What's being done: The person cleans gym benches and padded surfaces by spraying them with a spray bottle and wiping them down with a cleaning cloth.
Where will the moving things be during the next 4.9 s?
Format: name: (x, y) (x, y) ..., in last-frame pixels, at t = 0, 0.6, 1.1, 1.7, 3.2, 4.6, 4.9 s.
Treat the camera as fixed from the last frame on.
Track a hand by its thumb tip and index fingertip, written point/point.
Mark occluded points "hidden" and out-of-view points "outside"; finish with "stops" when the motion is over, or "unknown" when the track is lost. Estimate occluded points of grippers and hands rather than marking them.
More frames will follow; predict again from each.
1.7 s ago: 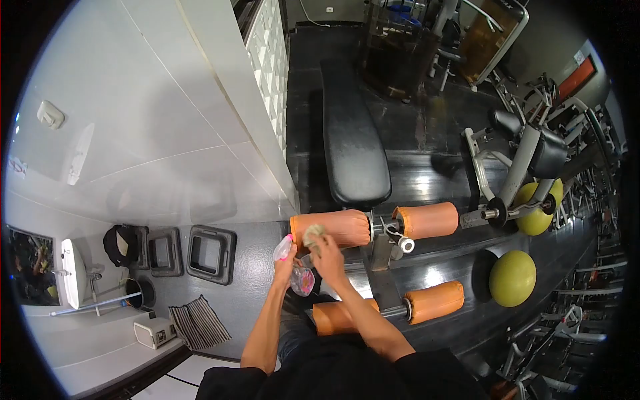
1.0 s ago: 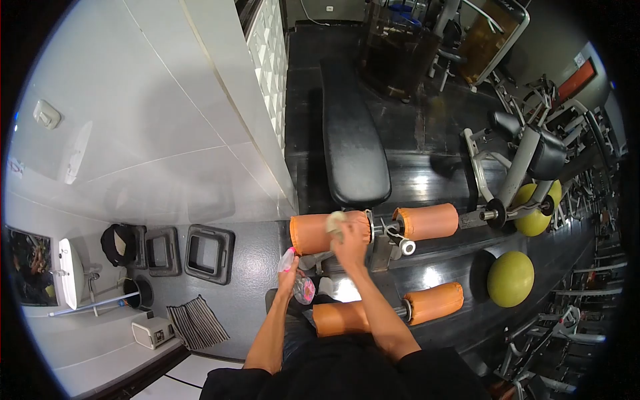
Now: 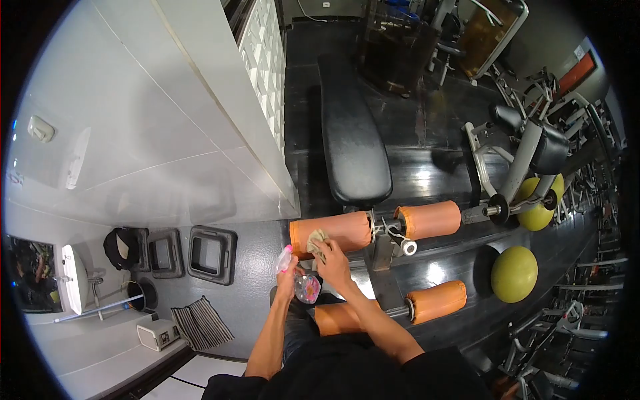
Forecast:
clear spray bottle with pink nozzle: (299, 278) (288, 271) (295, 274) (298, 279) (297, 276) (314, 297) (314, 309)
beige cleaning cloth: (318, 243) (305, 252) (318, 237) (300, 241) (354, 214) (403, 254) (409, 240)
left hand: (296, 258)/(295, 253) (286, 251)/(283, 243) (297, 253)/(296, 249) (304, 262)/(302, 259) (307, 266)/(303, 259) (325, 290)/(323, 280) (327, 301)/(325, 297)
right hand: (320, 254)/(320, 241) (307, 245)/(308, 233) (317, 245)/(318, 227) (308, 247)/(301, 234) (350, 218)/(352, 209) (409, 223)/(410, 223) (406, 242)/(412, 232)

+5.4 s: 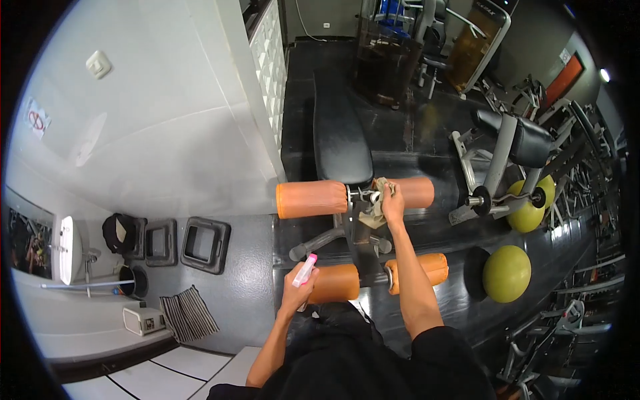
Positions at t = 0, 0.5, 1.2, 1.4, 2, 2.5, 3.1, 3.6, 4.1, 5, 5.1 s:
clear spray bottle with pink nozzle: (304, 278) (334, 294) (332, 285) (334, 274) (335, 262) (333, 273) (333, 278) (337, 279) (336, 284) (330, 299) (329, 302)
beige cleaning cloth: (376, 205) (422, 290) (369, 235) (363, 220) (358, 216) (356, 242) (361, 244) (353, 251) (371, 255) (348, 251) (349, 257)
left hand: (317, 271)/(314, 271) (343, 286)/(339, 286) (344, 276)/(340, 278) (346, 267)/(342, 269) (351, 259)/(345, 256) (347, 269)/(341, 266) (350, 277)/(339, 268) (351, 281)/(341, 267) (350, 283)/(344, 270) (342, 300)/(340, 288) (340, 303)/(338, 291)
right hand: (384, 186)/(385, 187) (435, 278)/(437, 271) (368, 238)/(371, 224) (364, 228)/(366, 215) (362, 223)/(366, 211) (358, 247)/(358, 239) (372, 240)/(372, 233) (355, 247)/(354, 241) (366, 253)/(364, 252) (352, 258)/(345, 253) (353, 255)/(348, 248)

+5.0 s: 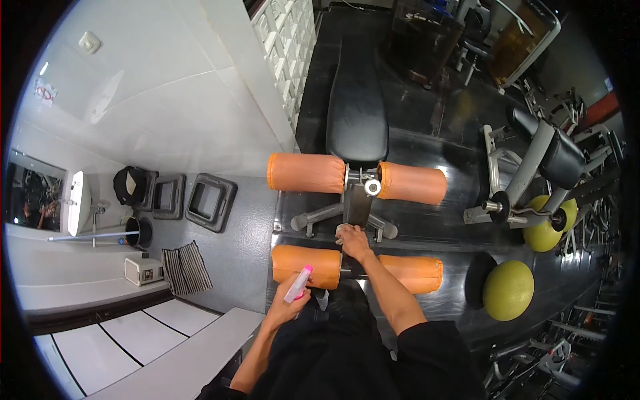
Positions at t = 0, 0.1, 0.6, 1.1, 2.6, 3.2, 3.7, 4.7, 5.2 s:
clear spray bottle with pink nozzle: (297, 288) (296, 290) (291, 304) (294, 304) (294, 310) (290, 310) (287, 303) (277, 288) (276, 279)
beige cleaning cloth: (341, 234) (341, 241) (353, 285) (350, 263) (345, 288) (351, 281) (353, 264) (372, 240) (371, 247)
left hand: (310, 292)/(311, 278) (308, 294)/(309, 281) (300, 309)/(304, 296) (303, 311)/(308, 298) (301, 317)/(307, 305) (298, 316)/(302, 307) (298, 307)/(298, 301) (291, 285)/(288, 278) (290, 276)/(287, 270)
right hand: (344, 242)/(337, 235) (346, 240)/(342, 230) (355, 286)/(353, 278) (349, 273)/(348, 262) (357, 287)/(362, 282) (365, 275)/(358, 272) (348, 272)/(346, 267) (369, 231)/(382, 226) (369, 243)/(373, 242)

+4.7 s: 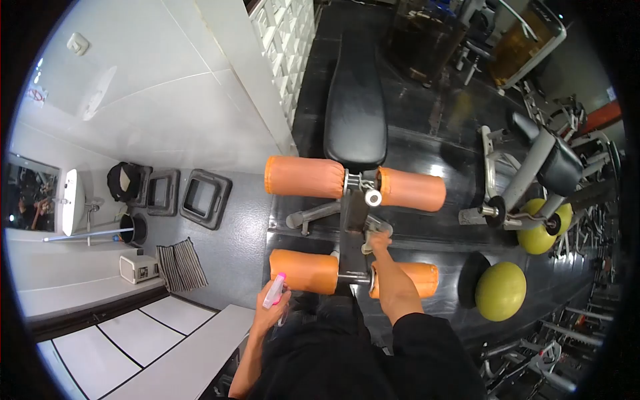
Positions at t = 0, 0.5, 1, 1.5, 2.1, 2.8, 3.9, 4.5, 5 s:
clear spray bottle with pink nozzle: (276, 296) (275, 287) (244, 277) (235, 271) (254, 276) (239, 263) (262, 267) (260, 288) (261, 292)
beige cleaning cloth: (368, 242) (368, 250) (327, 227) (350, 252) (351, 300) (311, 257) (291, 275) (328, 287) (315, 281)
left hand: (290, 293)/(287, 286) (288, 284)/(286, 278) (259, 277)/(257, 271) (246, 272)/(245, 266) (268, 282)/(268, 277) (248, 267)/(243, 265) (277, 254)/(280, 244) (271, 272)/(273, 260) (273, 278)/(274, 265)
right hand: (365, 233)/(379, 229) (366, 246)/(369, 245) (332, 228)/(327, 223) (347, 249)/(350, 249) (358, 300)/(362, 295) (302, 270)/(301, 259) (286, 288)/(293, 272) (321, 291)/(333, 284) (316, 287)/(327, 281)

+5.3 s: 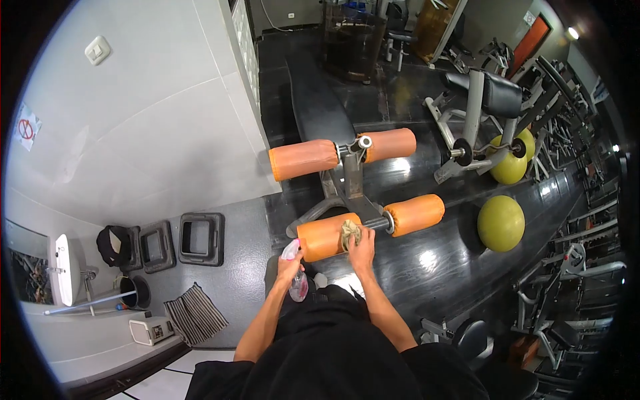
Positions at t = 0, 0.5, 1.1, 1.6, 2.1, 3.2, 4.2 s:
clear spray bottle with pink nozzle: (295, 271) (296, 260) (298, 275) (294, 256) (296, 274) (295, 261) (294, 264)
beige cleaning cloth: (349, 234) (337, 231) (311, 248) (313, 246) (312, 247) (335, 231) (315, 228)
left hand: (302, 251)/(299, 245) (300, 236)/(298, 231) (304, 254)/(302, 249) (299, 236)/(294, 228) (305, 254)/(304, 253) (300, 245)/(300, 238) (296, 251)/(291, 238)
right hand: (352, 236)/(359, 226) (338, 240)/(343, 228) (316, 254)/(316, 241) (323, 249)/(323, 238) (315, 251)/(315, 238) (342, 232)/(347, 221) (321, 235)/(322, 220)

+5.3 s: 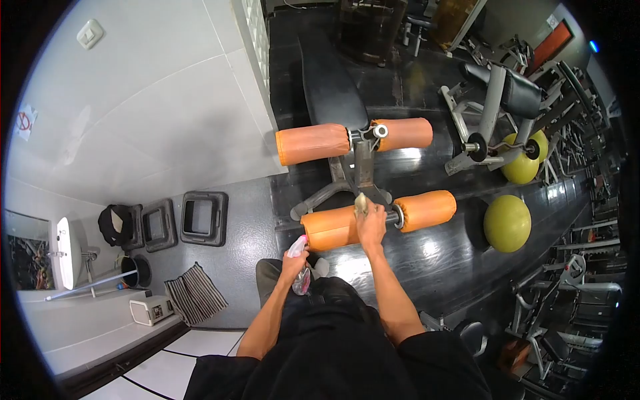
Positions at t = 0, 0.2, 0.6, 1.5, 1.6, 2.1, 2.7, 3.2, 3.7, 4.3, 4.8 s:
clear spray bottle with pink nozzle: (299, 266) (297, 259) (301, 261) (350, 251) (359, 243) (399, 207) (391, 175) (404, 154) (390, 170) (391, 161) (391, 157)
beige cleaning cloth: (360, 205) (312, 217) (368, 208) (374, 237) (377, 229) (385, 196) (443, 212) (451, 165) (389, 130) (397, 126) (388, 121)
left hand: (306, 250)/(307, 242) (304, 245)/(304, 236) (313, 249)/(314, 245) (365, 256)/(364, 233) (372, 243)/(369, 223) (412, 215)/(411, 198) (403, 169)/(399, 164) (412, 151)/(407, 152) (397, 165)/(394, 167) (396, 154)/(394, 156) (398, 152)/(394, 151)
right hand: (359, 214)/(367, 200) (325, 222)/(324, 208) (371, 215)/(372, 202) (377, 231)/(380, 224) (381, 224)/(383, 219) (394, 206)/(382, 206) (455, 207)/(447, 202) (457, 159)/(453, 157) (392, 138)/(387, 121) (403, 132)/(398, 121) (395, 130)/(390, 117)

